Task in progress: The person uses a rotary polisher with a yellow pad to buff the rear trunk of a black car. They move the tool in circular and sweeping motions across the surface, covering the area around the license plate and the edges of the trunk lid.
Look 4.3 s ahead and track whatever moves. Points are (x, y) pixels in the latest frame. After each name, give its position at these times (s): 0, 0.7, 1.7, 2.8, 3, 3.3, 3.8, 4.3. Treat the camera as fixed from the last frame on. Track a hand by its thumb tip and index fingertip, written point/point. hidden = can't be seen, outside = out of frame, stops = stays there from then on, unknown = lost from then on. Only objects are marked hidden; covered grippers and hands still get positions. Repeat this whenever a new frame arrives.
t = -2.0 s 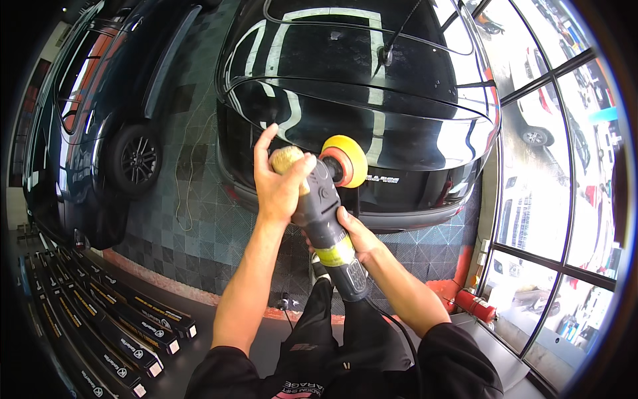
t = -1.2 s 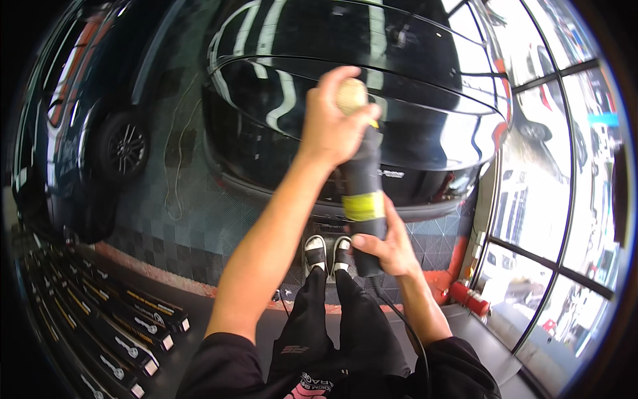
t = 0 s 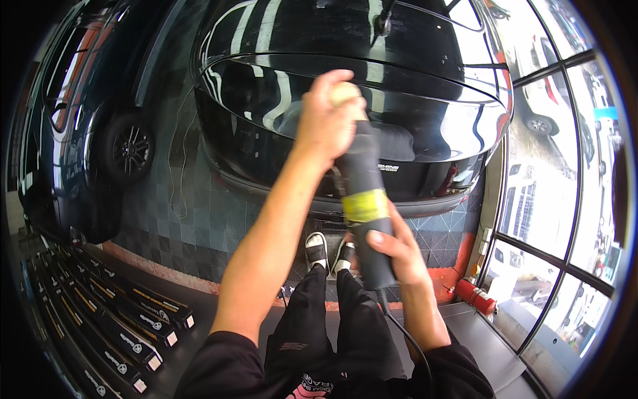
black rotary polisher with yellow pad: (361, 180) (406, 186) (301, 159) (357, 176) (329, 168) (386, 187) (408, 194) (317, 164)
left hand: (361, 101)/(353, 75) (409, 116)/(397, 87) (282, 86)/(266, 65) (360, 104)/(346, 77) (322, 91)/(303, 68) (400, 116)/(388, 85) (419, 117)/(415, 91) (310, 100)/(310, 74)
right hand: (371, 233)/(365, 194) (397, 243)/(407, 189) (305, 221)/(321, 156) (350, 233)/(365, 174) (330, 228)/(343, 163) (371, 238)/(386, 185) (399, 243)/(400, 202) (329, 239)/(333, 177)

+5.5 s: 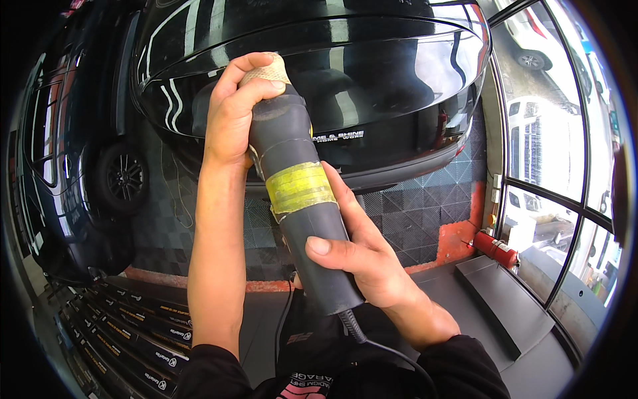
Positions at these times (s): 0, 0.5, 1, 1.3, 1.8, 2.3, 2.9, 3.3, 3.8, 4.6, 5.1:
black rotary polisher with yellow pad: (293, 163) (307, 167) (210, 155) (282, 169) (427, 168) (249, 164) (260, 172) (274, 170) (230, 148) (393, 144) (217, 120)
left hand: (274, 83)/(272, 59) (295, 84)/(288, 57) (185, 96)/(184, 74) (260, 93)/(251, 68) (435, 98)/(426, 69) (229, 99)/(220, 76) (243, 97)/(240, 70) (256, 96)/(255, 68) (200, 92)/(187, 57) (421, 110)/(400, 48) (214, 78)/(188, 48)
right hand: (304, 242)/(315, 172) (317, 247)/(328, 174) (219, 221)/(241, 155) (302, 244)/(312, 172) (443, 235)/(429, 186) (262, 231)/(279, 167) (262, 239)/(291, 173) (280, 239)/(306, 176) (245, 216)/(264, 143) (371, 216)/(390, 164) (220, 187)/(251, 117)

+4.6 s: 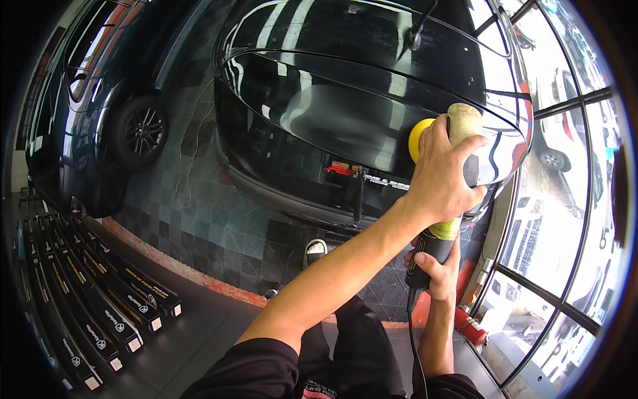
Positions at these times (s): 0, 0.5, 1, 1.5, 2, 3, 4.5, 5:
black rotary polisher with yellow pad: (449, 204) (317, 126) (243, 90) (245, 96) (209, 93) (224, 73) (204, 94) (222, 120)
left hand: (476, 185)/(481, 137) (333, 88)/(317, 48) (253, 59)/(244, 37) (256, 64)/(250, 39) (214, 65)/(212, 45) (237, 44)/(241, 23) (201, 62)/(190, 54) (222, 83)/(209, 66)
right hand: (415, 255)/(434, 219) (298, 186)/(341, 137) (240, 154)/(275, 93) (234, 151)/(274, 100) (191, 138)/(232, 100) (199, 114)/(249, 82) (206, 149)/(226, 99) (219, 181)/(246, 124)

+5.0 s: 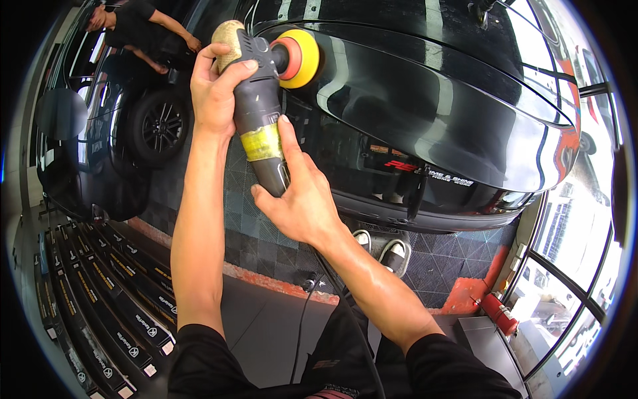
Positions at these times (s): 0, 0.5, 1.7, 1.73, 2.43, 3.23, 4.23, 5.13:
black rotary polisher with yellow pad: (257, 112) (277, 112) (323, 137) (316, 131) (317, 131) (452, 206) (312, 165) (335, 157)
left hand: (252, 63)/(230, 44) (279, 55)/(255, 34) (345, 80)/(317, 50) (336, 73)/(308, 45) (334, 71)/(303, 44) (491, 165)/(488, 125) (347, 110)/(332, 65) (384, 98)/(363, 59)
right hand: (260, 191)/(290, 115) (271, 193)/(310, 116) (305, 230)/(359, 151) (302, 226)/(354, 146) (310, 223)/(352, 141) (400, 275)/(457, 215) (274, 280)/(342, 180) (312, 288)/(366, 183)

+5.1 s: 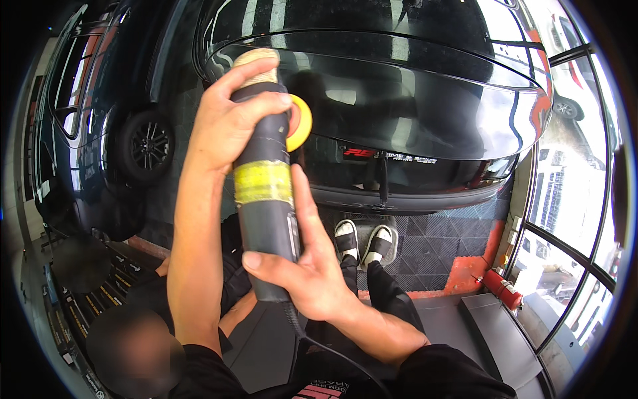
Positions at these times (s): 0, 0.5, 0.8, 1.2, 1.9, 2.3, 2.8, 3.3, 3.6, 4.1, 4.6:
black rotary polisher with yellow pad: (263, 155) (282, 157) (217, 122) (207, 121) (212, 120) (222, 129) (229, 134) (222, 138) (285, 168) (308, 162) (198, 95)
left hand: (298, 98)/(286, 67) (301, 103)/(290, 68) (220, 82)/(211, 60) (209, 81)/(202, 60) (220, 79)/(215, 57) (229, 84)/(223, 60) (237, 90)/(231, 62) (232, 93)/(226, 67) (308, 125)/(294, 83) (324, 124)/(303, 78) (198, 61)/(178, 43)
right hand: (251, 259)/(303, 172) (278, 254)/(318, 169) (220, 201)/(250, 125) (208, 194)/(239, 122) (209, 198)/(245, 127) (217, 210)/(252, 138) (221, 215)/(259, 141) (222, 220)/(259, 143) (284, 269)/(327, 183) (311, 259)/(344, 168) (200, 154)/(219, 93)

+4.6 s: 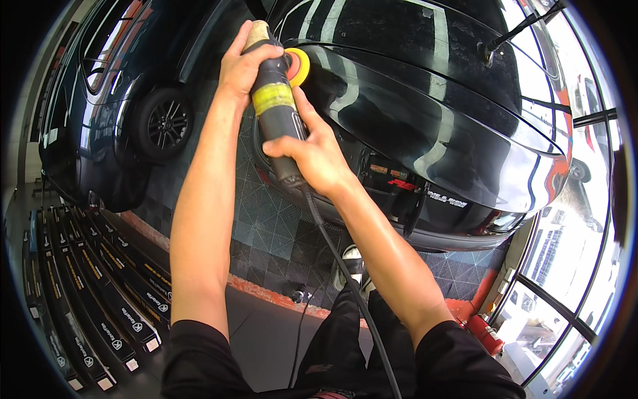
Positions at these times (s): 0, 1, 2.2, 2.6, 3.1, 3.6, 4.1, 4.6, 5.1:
black rotary polisher with yellow pad: (271, 84) (361, 125) (377, 139) (290, 68) (303, 86) (314, 89) (306, 73) (306, 76) (316, 83)
left hand: (280, 48)/(255, 23) (386, 83)/(346, 27) (403, 98)/(363, 38) (308, 34)/(281, 8) (323, 47)/(301, 10) (333, 51)/(312, 11) (328, 38)/(307, 2) (329, 43)/(309, 7) (341, 44)/(319, 7)
right hand: (268, 148)/(294, 89) (359, 221)/(382, 143) (377, 239)/(399, 157) (286, 133)/(316, 84) (289, 152)/(331, 105) (299, 157)/(339, 109) (294, 142)/(333, 100) (297, 144)/(336, 101) (302, 149)/(340, 106)

